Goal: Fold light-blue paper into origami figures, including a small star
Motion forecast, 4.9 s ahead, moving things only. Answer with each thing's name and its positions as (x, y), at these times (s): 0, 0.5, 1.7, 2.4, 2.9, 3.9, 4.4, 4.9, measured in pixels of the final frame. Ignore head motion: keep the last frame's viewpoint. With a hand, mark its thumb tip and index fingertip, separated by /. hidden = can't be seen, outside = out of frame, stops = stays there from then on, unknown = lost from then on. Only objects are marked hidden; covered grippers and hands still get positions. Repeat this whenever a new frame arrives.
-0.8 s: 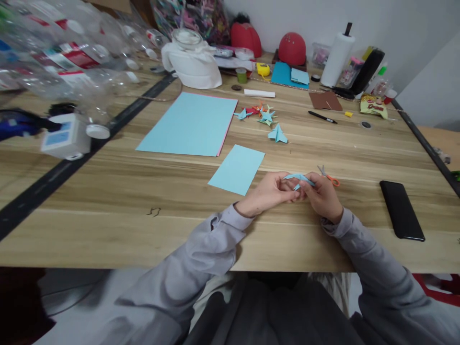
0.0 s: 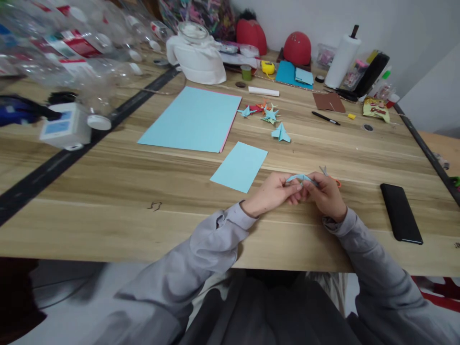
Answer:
left hand: (308, 188)/(302, 195) (311, 188)/(304, 194) (308, 181)/(303, 194) (308, 183)/(303, 198) (312, 190)/(301, 198) (311, 199)/(306, 194) (309, 186)/(305, 199) (308, 195)/(302, 202)

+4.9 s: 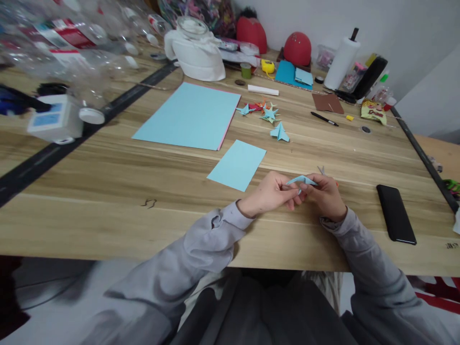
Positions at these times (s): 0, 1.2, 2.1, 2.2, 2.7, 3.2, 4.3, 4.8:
small light-blue origami figure: (302, 180) (305, 179) (306, 188) (303, 189) (300, 183) (316, 162) (295, 170) (292, 172)
left hand: (305, 194)/(300, 202) (311, 192)/(303, 200) (308, 186)/(298, 193) (307, 186)/(296, 192) (304, 178)/(296, 183) (290, 165)/(275, 173) (300, 179)/(287, 183) (305, 180)/(298, 173)
right hand: (299, 186)/(300, 191) (301, 184)/(302, 192) (291, 193)/(297, 198) (292, 194)/(295, 198) (301, 184)/(299, 196) (319, 163)/(315, 178) (300, 172)/(301, 169) (300, 173)/(306, 172)

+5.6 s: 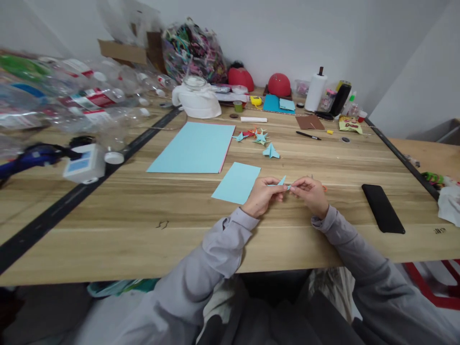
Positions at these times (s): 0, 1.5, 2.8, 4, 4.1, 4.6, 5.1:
small light-blue origami figure: (283, 184) (284, 186) (281, 185) (280, 184) (280, 184) (286, 182) (291, 194)
right hand: (289, 189)/(292, 188) (293, 185)/(294, 189) (290, 190)/(289, 189) (290, 189)/(287, 188) (290, 186)/(288, 190) (292, 185)/(294, 189) (286, 200)/(282, 188)

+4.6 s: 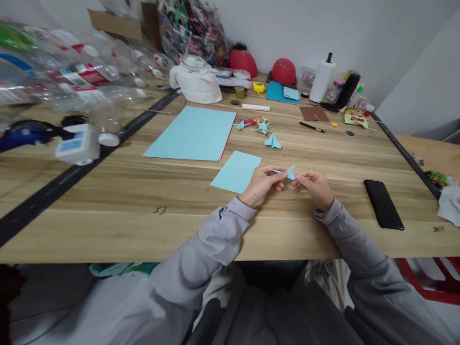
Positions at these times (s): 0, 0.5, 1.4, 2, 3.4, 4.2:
small light-blue origami figure: (288, 173) (293, 186) (291, 179) (295, 179) (297, 183) (297, 183)
left hand: (292, 174)/(287, 171) (293, 182)/(293, 176) (293, 180)/(285, 174) (293, 181)/(289, 178) (291, 187)/(290, 186) (293, 189)/(289, 189)
right hand: (294, 177)/(295, 181) (287, 192)/(283, 180) (286, 187)/(291, 189) (290, 180)/(291, 185) (287, 184)/(290, 187) (288, 185)/(291, 187)

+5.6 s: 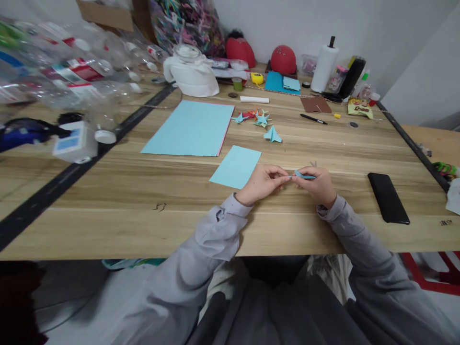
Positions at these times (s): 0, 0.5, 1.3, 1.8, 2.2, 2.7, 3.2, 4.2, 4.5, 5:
small light-blue origami figure: (298, 175) (296, 172) (298, 168) (297, 169) (294, 169) (296, 170) (293, 180) (289, 172) stops
left hand: (295, 179)/(288, 180) (293, 177)/(285, 179) (288, 166)/(289, 167) (294, 172)/(287, 182) (289, 173)/(290, 175) (296, 173)/(292, 182) (297, 183)/(297, 176) (292, 176)/(291, 170) stops
right hand: (289, 177)/(292, 179) (292, 175)/(294, 173) (297, 168)/(298, 168) (293, 172)/(297, 170) (296, 169)/(299, 169) (301, 165)/(301, 170) (296, 172)/(295, 176) (291, 177)/(297, 177) (293, 176)/(296, 174) (293, 175)/(297, 167)

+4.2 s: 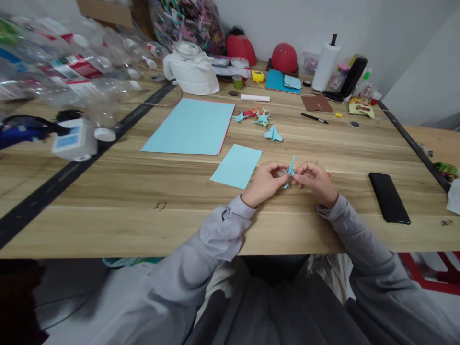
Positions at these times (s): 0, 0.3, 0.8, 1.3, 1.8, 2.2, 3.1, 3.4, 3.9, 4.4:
small light-blue origami figure: (290, 172) (291, 172) (293, 172) (284, 173) (287, 168) (286, 169) (288, 170) (287, 171) (284, 170) (276, 164)
left hand: (292, 175)/(292, 170) (295, 176)/(292, 170) (293, 177)/(294, 170) (289, 171)/(287, 161) (299, 176)/(293, 172) (296, 175)/(288, 179) (297, 172)/(295, 175) (295, 170)/(294, 171) (293, 170)/(288, 170) (284, 163)/(281, 164)
right hand: (292, 177)/(298, 177) (294, 176)/(297, 174) (294, 174)/(298, 166) (290, 180)/(295, 178) (290, 177)/(294, 175) (290, 178)/(294, 169) (295, 174)/(290, 173) (295, 176)/(288, 179) (293, 177)/(287, 183) (321, 174)/(320, 175)

